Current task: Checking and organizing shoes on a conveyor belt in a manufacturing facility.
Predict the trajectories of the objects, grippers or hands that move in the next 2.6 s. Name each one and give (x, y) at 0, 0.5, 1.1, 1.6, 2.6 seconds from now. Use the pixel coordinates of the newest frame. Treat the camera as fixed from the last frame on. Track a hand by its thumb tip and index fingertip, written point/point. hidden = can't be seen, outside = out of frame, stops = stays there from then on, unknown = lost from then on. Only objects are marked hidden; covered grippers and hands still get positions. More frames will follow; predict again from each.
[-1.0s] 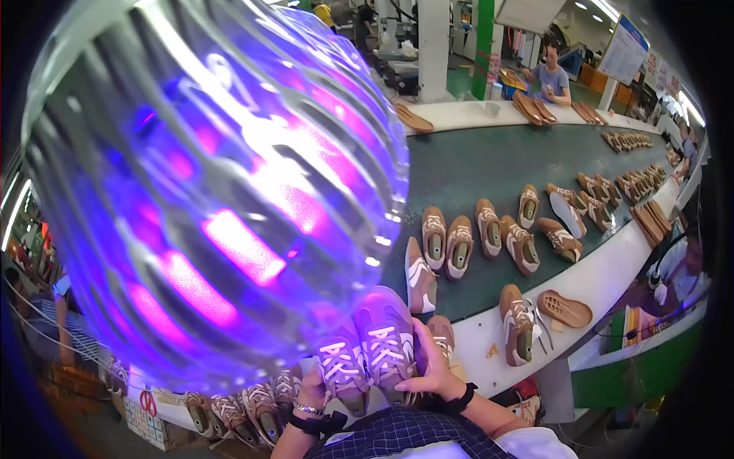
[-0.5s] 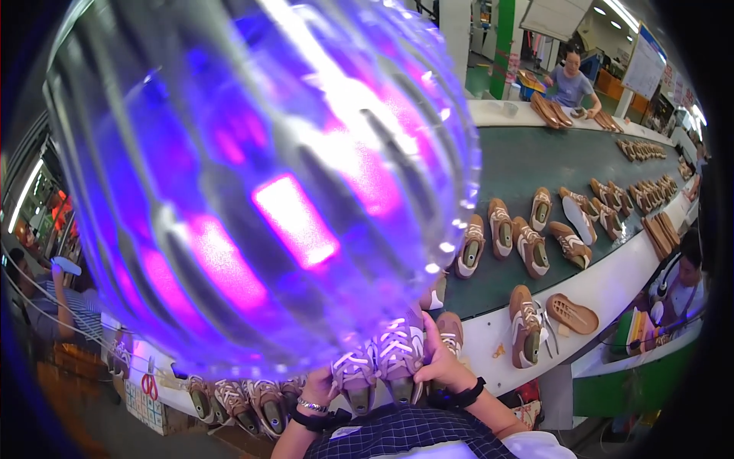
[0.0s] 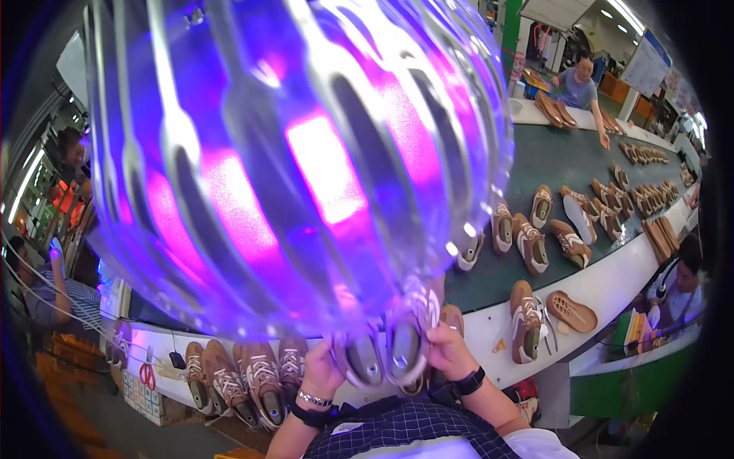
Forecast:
brown sneaker with white laces: (360, 344) (328, 324) (340, 322) (340, 330) (353, 197)
brown sneaker with white laces: (408, 336) (428, 312) (426, 311) (426, 311) (381, 188)
left hand: (328, 334)/(347, 323) (318, 327)/(323, 317) (323, 326)/(326, 315) (321, 330)/(326, 316) (332, 306)/(325, 299)
right hand: (427, 331)/(410, 304) (430, 309)/(427, 298) (427, 309)/(421, 300) (428, 314)/(419, 304) (396, 281)/(436, 266)

